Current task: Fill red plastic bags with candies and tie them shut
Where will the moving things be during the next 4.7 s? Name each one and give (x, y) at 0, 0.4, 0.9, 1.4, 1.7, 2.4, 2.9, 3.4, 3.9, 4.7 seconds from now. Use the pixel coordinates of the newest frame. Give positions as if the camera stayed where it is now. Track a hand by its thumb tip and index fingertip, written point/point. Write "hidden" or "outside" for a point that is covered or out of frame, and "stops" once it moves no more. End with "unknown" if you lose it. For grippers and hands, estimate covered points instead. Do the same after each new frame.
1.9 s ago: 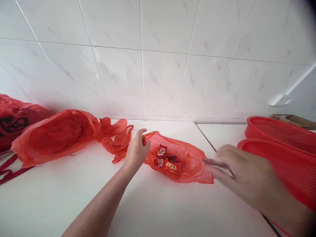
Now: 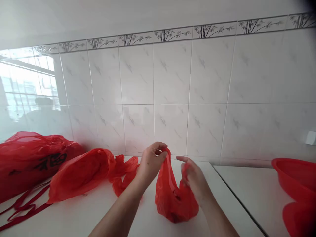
red plastic bag: (174, 194) (181, 204) (178, 205) (178, 206) (178, 208) (180, 195) (180, 198) (176, 207) (178, 214) (176, 215)
left hand: (165, 153)/(167, 148) (178, 181)/(176, 165) (168, 175)/(169, 179) (167, 172)/(166, 179) (171, 179)/(170, 183) (154, 193)/(150, 197) (161, 176)/(158, 181) (168, 170)/(165, 175) (173, 191)/(175, 190) (170, 188)/(173, 188)
right hand: (182, 165)/(178, 160) (174, 175)/(180, 178) (177, 176)/(168, 176) (175, 181)/(169, 172) (179, 177)/(172, 170) (195, 174)/(193, 171) (185, 173)/(178, 174) (173, 177)/(171, 177) (172, 186)/(175, 191) (172, 190)/(171, 185)

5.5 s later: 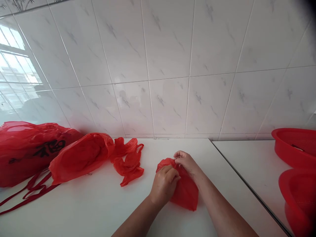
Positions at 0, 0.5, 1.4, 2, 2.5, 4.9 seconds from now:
red plastic bag: (182, 187) (181, 185) outside hidden hidden hidden
red plastic bag: (129, 167) (129, 167) (129, 167) (136, 166) (164, 165) (169, 162)
left hand: (174, 176)/(177, 181) (175, 181)/(177, 167) outside (142, 167)/(140, 165) (159, 160)/(157, 158) (153, 168)/(152, 165)
right hand: (175, 162)/(175, 159) (184, 158)/(185, 160) (183, 161)/(182, 162) (176, 163)/(177, 166) (171, 167)/(167, 164) unknown

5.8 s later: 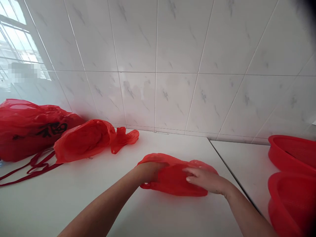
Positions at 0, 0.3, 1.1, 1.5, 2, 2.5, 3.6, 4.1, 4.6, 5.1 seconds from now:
red plastic bag: (175, 176) (180, 177) (176, 169) (175, 171) (178, 173) (184, 176) (180, 172) stops
handful of wrapped candies: hidden hidden outside outside (286, 215) (248, 180) (178, 169) stops
red wrapped candies: hidden hidden hidden hidden hidden hidden hidden hidden (207, 167) (169, 165)
right hand: (189, 177)/(184, 171) (183, 155)/(182, 162) (311, 213)/(296, 196) unknown

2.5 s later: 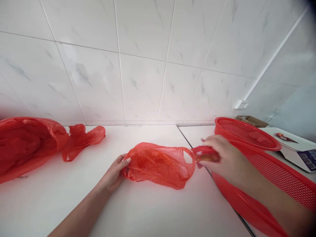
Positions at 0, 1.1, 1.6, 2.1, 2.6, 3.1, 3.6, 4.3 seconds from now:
red plastic bag: (158, 165) (155, 162) (154, 162) (154, 164) (156, 163) (151, 147) (139, 169) (145, 162)
handful of wrapped candies: (206, 155) (152, 160) (152, 160) (152, 160) (152, 160) hidden hidden hidden
red wrapped candies: hidden hidden hidden (177, 152) (143, 158) hidden hidden hidden
left hand: (131, 158)/(133, 156) (131, 158)/(133, 156) (132, 158)/(133, 156) (131, 159)/(132, 156) (128, 160)/(128, 151) (113, 128)/(108, 122) (139, 140)/(142, 131) (134, 134)/(133, 138)

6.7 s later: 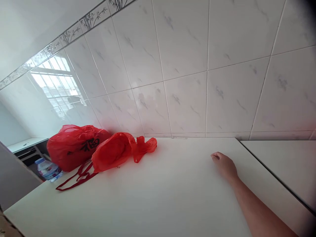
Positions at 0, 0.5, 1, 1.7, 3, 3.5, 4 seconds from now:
red plastic bag: (144, 147) (147, 146) (176, 149) (193, 162) (202, 165) (197, 178) (198, 178)
right hand: (213, 157)/(211, 159) (213, 156)/(211, 159) (198, 156)/(198, 150) (210, 151)/(210, 155) unknown

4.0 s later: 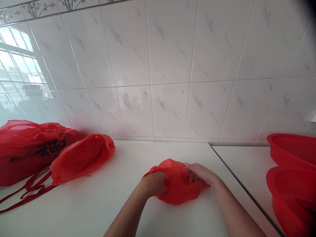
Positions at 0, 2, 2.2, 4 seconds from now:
handful of wrapped candies: hidden hidden (308, 189) (170, 181)
red and white wrapped candies: hidden outside outside (234, 154)

